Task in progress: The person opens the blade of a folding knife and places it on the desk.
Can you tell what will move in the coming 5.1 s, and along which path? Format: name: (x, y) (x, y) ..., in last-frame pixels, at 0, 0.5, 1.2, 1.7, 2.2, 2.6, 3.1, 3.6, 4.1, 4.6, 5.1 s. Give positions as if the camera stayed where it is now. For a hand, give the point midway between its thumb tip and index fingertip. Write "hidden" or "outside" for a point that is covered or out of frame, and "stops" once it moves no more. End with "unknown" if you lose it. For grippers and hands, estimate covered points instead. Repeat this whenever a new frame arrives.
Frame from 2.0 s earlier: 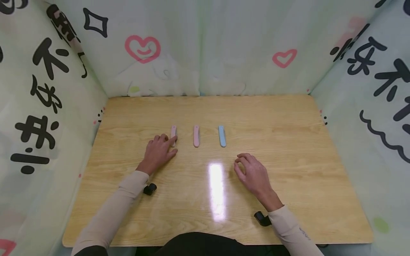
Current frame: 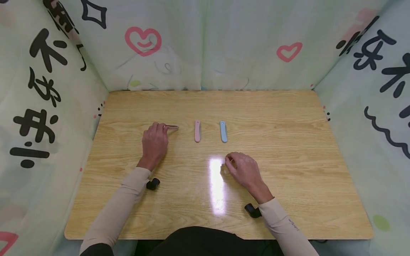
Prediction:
pink folding knife: (170, 127) (174, 130) (178, 136) (186, 144) (195, 149) (195, 150) (198, 151) (200, 152) (202, 151) stops
left hand: (172, 127) (173, 127) (180, 134) (189, 142) (196, 147) (200, 150) (206, 153) (208, 154) (209, 151) (208, 149) (207, 148)
right hand: (231, 159) (227, 157) (218, 152) (211, 151) (203, 151) (204, 152) (207, 155) (208, 156) (211, 154) stops

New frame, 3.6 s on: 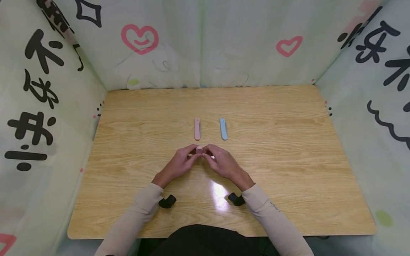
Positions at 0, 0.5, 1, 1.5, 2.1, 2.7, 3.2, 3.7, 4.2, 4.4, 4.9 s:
left hand: (208, 152) (209, 150) (208, 148) (207, 146) (207, 147) (204, 145) (203, 141) stops
right hand: (208, 154) (210, 153) (211, 152) (211, 151) (212, 151) (214, 151) (216, 151) (218, 150) (220, 151) stops

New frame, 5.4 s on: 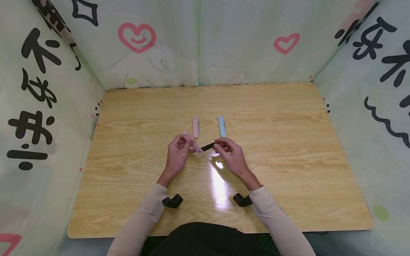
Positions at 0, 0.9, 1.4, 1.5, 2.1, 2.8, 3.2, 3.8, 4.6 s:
pink folding knife: (197, 147) (196, 149) (196, 149) (196, 149) (198, 146) (202, 144) (202, 141) (204, 139) (208, 138)
right hand: (220, 144) (220, 144) (219, 145) (219, 145) (222, 142) (225, 138) (226, 136) (227, 135) (232, 133)

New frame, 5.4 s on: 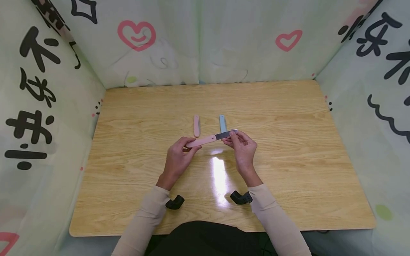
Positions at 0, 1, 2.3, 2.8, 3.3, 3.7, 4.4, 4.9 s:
pink folding knife: (211, 139) (214, 142) (211, 141) (212, 145) (212, 144) (198, 131) (185, 122) (182, 121)
left hand: (204, 143) (208, 148) (204, 148) (207, 154) (205, 152) (197, 144) (189, 134) (188, 130)

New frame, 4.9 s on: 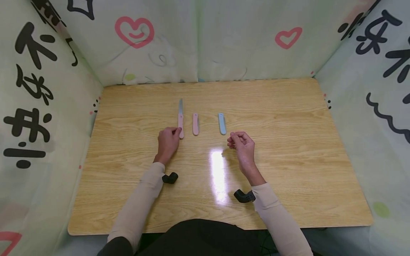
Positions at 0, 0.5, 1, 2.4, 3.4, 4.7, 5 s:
left hand: (187, 128) (185, 127) (185, 128) (183, 126) (204, 124) (203, 126) (201, 127)

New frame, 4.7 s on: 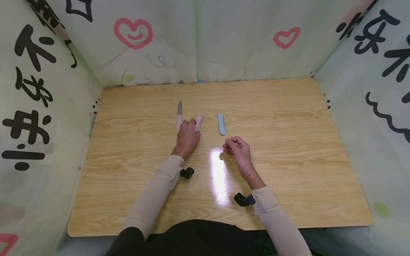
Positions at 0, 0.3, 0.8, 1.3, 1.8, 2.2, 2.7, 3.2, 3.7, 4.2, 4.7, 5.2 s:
pink folding knife: (198, 123) (198, 123) (198, 122) (200, 122) (210, 129) (215, 136) (218, 137) (218, 139) (218, 139) (217, 141) stops
left hand: (202, 127) (200, 128) (203, 125) (203, 123) (212, 129) (218, 132) (223, 134) (225, 137) (224, 137) (222, 136) (218, 135) (215, 136)
right hand: (232, 140) (232, 141) (231, 141) (230, 139) (226, 137) (222, 140) (223, 139) (225, 139) (227, 139) (229, 139) (233, 136) (235, 132)

